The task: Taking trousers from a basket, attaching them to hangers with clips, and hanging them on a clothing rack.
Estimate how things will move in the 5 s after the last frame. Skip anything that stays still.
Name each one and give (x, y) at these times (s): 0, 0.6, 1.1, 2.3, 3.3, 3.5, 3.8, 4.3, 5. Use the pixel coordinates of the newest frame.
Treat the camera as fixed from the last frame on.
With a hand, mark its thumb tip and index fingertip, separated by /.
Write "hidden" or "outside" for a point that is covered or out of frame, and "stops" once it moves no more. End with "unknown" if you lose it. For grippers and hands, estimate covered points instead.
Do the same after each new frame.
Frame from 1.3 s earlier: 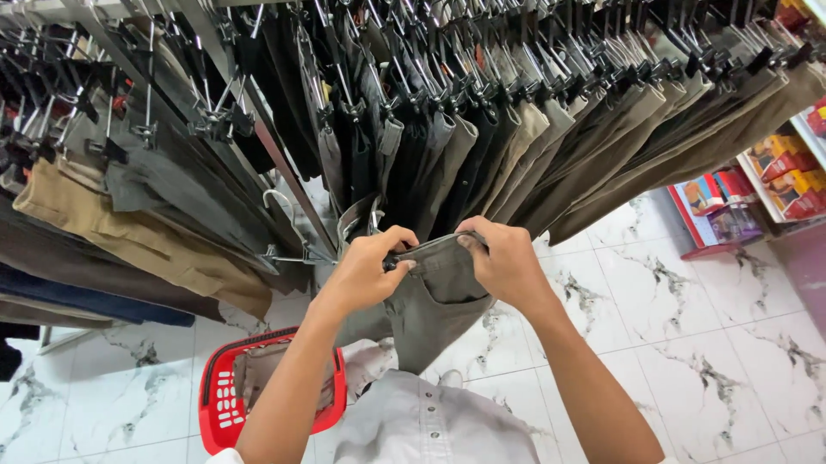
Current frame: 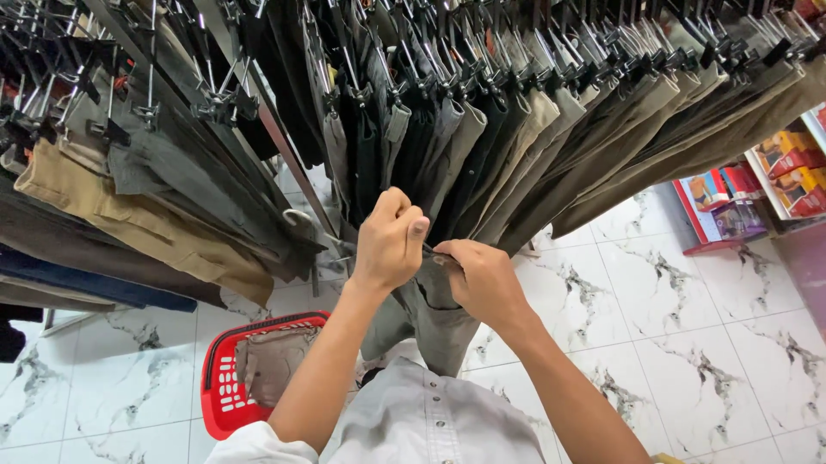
grey-green trousers: (436, 309) (426, 315) (429, 316) (450, 303) (501, 293) (505, 298) (527, 309) (572, 308) (595, 286)
metal hanger with black clips: (338, 255) (347, 256) (334, 248) (368, 237) (447, 268) (468, 272) (492, 284) (560, 259) (559, 216)
left hand: (422, 215)/(411, 240) (384, 199)/(395, 236) (410, 214)/(401, 250) (425, 238)/(424, 202) (386, 222)/(399, 207) (400, 209)/(422, 206) (435, 228)/(455, 229) (417, 288)/(408, 276) (481, 282)/(503, 276)
right hand: (445, 259)/(437, 250) (431, 272)/(424, 262) (436, 268)/(425, 260) (446, 254)/(434, 224) (557, 260)/(569, 237) (584, 265)/(593, 241) (612, 275)/(622, 250) (672, 269)/(684, 249) (676, 232)/(693, 214)

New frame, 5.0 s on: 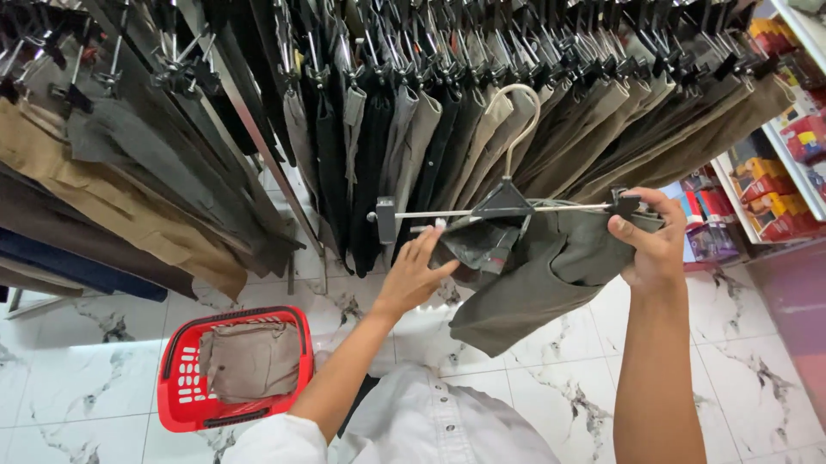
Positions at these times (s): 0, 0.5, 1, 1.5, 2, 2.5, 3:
grey-green trousers: (536, 271) (530, 271) (474, 268) (431, 255) (335, 224) (324, 234) (350, 256)
metal hanger with black clips: (505, 201) (511, 211) (474, 217) (447, 215) (430, 223) (421, 189) (430, 196)
left hand: (435, 270)/(454, 262) (401, 249)/(420, 224) (344, 212)/(306, 214) (297, 197)/(335, 194) (317, 176)/(346, 183) (282, 188)/(300, 188) (282, 197)/(289, 202)
right hand: (609, 218)/(627, 202) (618, 225)/(632, 205) (569, 225)/(577, 210) (524, 231)/(548, 225) (360, 217)/(345, 197) (345, 212)/(343, 192) (376, 220)/(368, 214)

